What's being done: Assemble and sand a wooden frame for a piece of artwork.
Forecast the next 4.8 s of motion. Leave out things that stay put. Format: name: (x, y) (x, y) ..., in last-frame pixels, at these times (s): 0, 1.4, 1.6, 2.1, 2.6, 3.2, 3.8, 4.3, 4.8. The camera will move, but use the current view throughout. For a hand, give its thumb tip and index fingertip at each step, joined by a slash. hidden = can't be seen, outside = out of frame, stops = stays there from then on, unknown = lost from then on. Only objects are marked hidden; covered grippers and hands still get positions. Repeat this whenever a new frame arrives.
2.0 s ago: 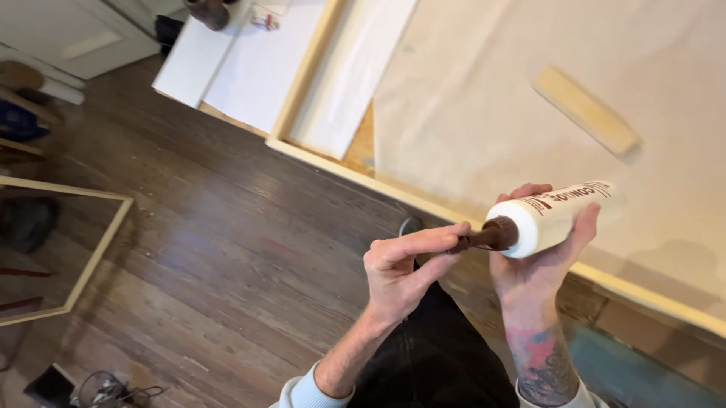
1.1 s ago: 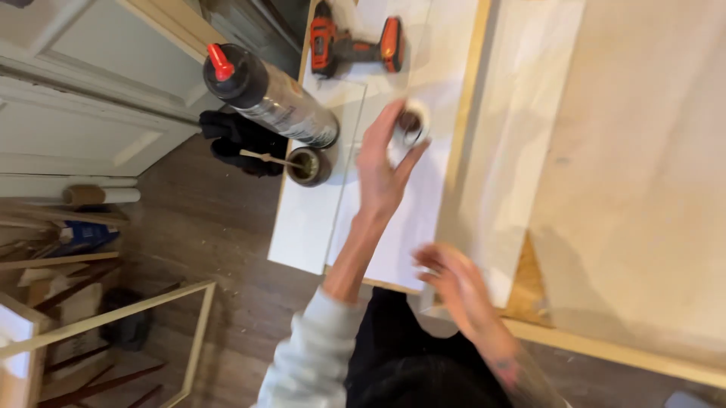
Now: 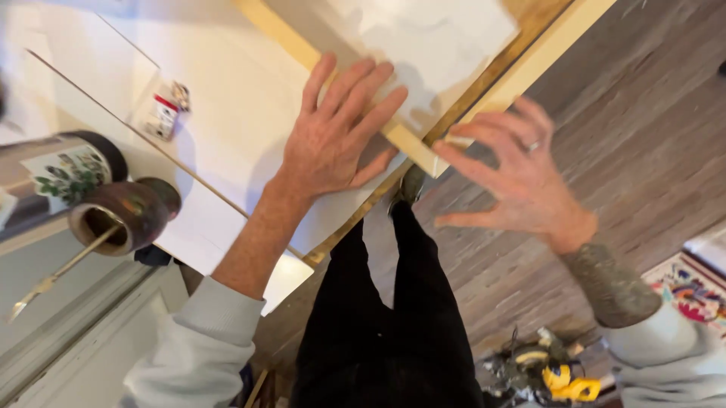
left hand: (390, 154)/(405, 93) (382, 151)/(401, 94) (383, 149)/(402, 94) (393, 137)/(410, 104) (397, 135)/(414, 106) (399, 136)/(418, 110) (400, 138)/(417, 111) (397, 136)/(417, 111) (402, 139)/(417, 110)
right hand: (437, 223)/(438, 150) (456, 240)/(443, 195) (461, 246)/(470, 203) (439, 252)/(448, 195) (418, 236)/(453, 182) (405, 237)/(444, 183) (383, 221)/(439, 190) (400, 231)/(444, 193) (391, 211)/(439, 179)

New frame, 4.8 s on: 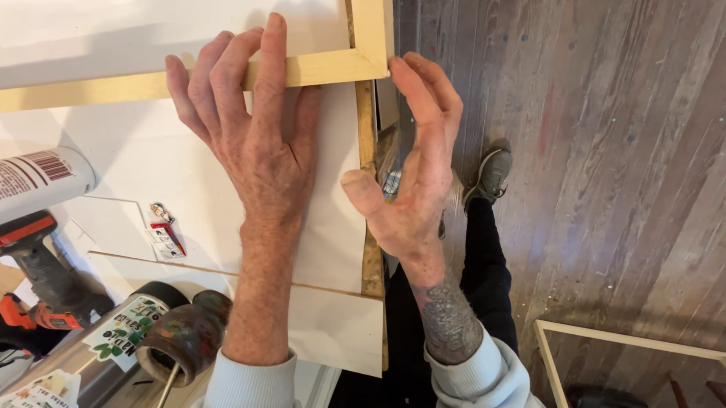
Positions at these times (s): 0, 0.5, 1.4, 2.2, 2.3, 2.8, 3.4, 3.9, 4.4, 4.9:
right hand: (347, 173)/(404, 80) (378, 168)/(416, 91) (339, 206)/(402, 90) (373, 103)/(466, 37) (375, 94)/(471, 28) (382, 86)/(472, 20) (405, 91)/outside (397, 101)/outside (395, 88)/outside (406, 151)/(446, 79)

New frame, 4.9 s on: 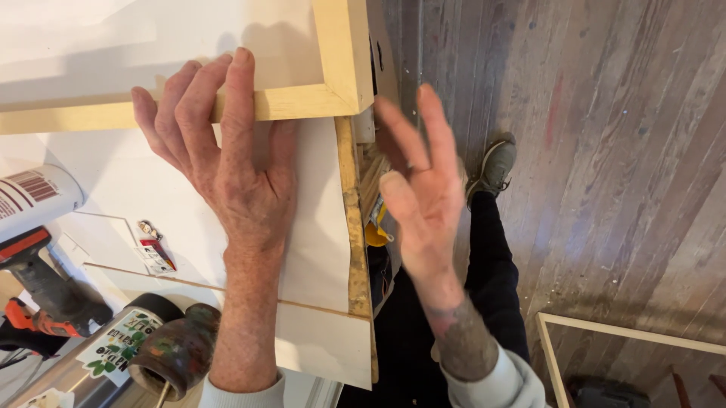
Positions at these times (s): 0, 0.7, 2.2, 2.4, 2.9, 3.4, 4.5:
left hand: (298, 106)/(246, 60) (292, 112)/(243, 63) (291, 106)/(243, 59) (293, 107)/(243, 62) (294, 107)/(246, 64) (294, 102)/(246, 59) (328, 159)/(229, 122)
right hand: (385, 182)/(430, 100) (421, 222)/(400, 108) (372, 230)/(438, 128) (350, 235)/(423, 130) (356, 190)/(453, 110) (355, 130)/(503, 32) (508, 183)/(549, 71)

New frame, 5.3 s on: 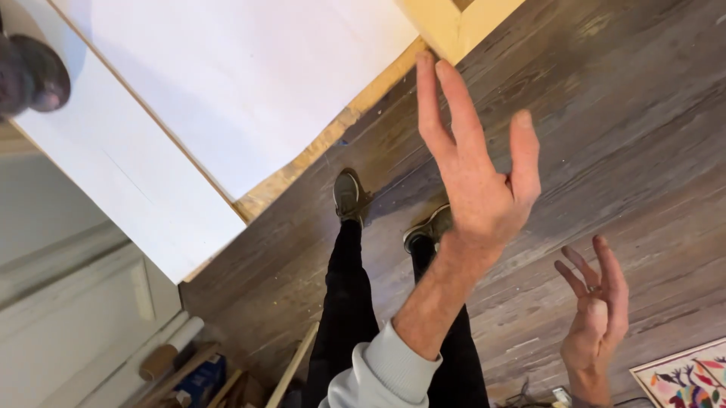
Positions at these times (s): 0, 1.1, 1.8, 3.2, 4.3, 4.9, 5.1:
left hand: (521, 115)/(445, 75) (444, 114)/(424, 118) (582, 300)/(595, 314) unknown
right hand: (596, 297)/(606, 247) (589, 274)/(596, 231) outside unknown

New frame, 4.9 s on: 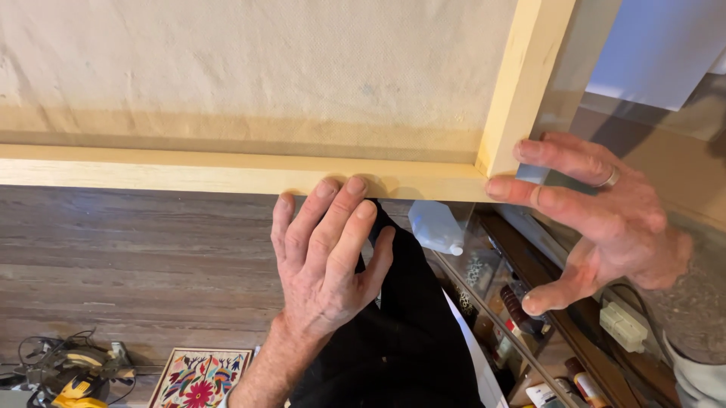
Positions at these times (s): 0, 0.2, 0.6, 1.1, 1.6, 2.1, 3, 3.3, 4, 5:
left hand: (382, 226)/(366, 205) (383, 225)/(364, 204) (382, 224)/(363, 203) (384, 226)/(362, 201) (465, 237)/(504, 204) (504, 248)/(618, 258) (387, 222)/(438, 134) (377, 223)/(404, 125) (392, 217)/(388, 112) (412, 225)/(397, 110)
right hand: (519, 301)/(536, 182) (515, 298)/(518, 185) (517, 301)/(520, 191) (548, 330)/(552, 225) (615, 366)/(685, 262) (595, 350)/(644, 264) (460, 317)/(475, 224) (447, 304)/(462, 211) (424, 296)/(450, 206) (458, 276)/(496, 211)

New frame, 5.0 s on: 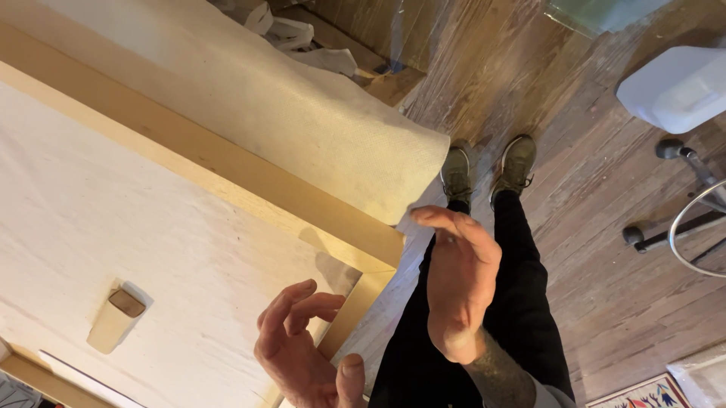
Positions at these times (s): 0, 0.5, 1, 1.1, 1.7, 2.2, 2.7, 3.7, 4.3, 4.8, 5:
right hand: (456, 334)/(463, 219) (453, 323)/(443, 207) (457, 349)/(443, 226) (459, 360)/(444, 235) (430, 385)/(450, 259) (420, 373)/(449, 272) (445, 369)/(452, 239) (438, 368)/(447, 264) (453, 325)/(457, 224) (454, 380)/(443, 257) (477, 380)/(469, 284)

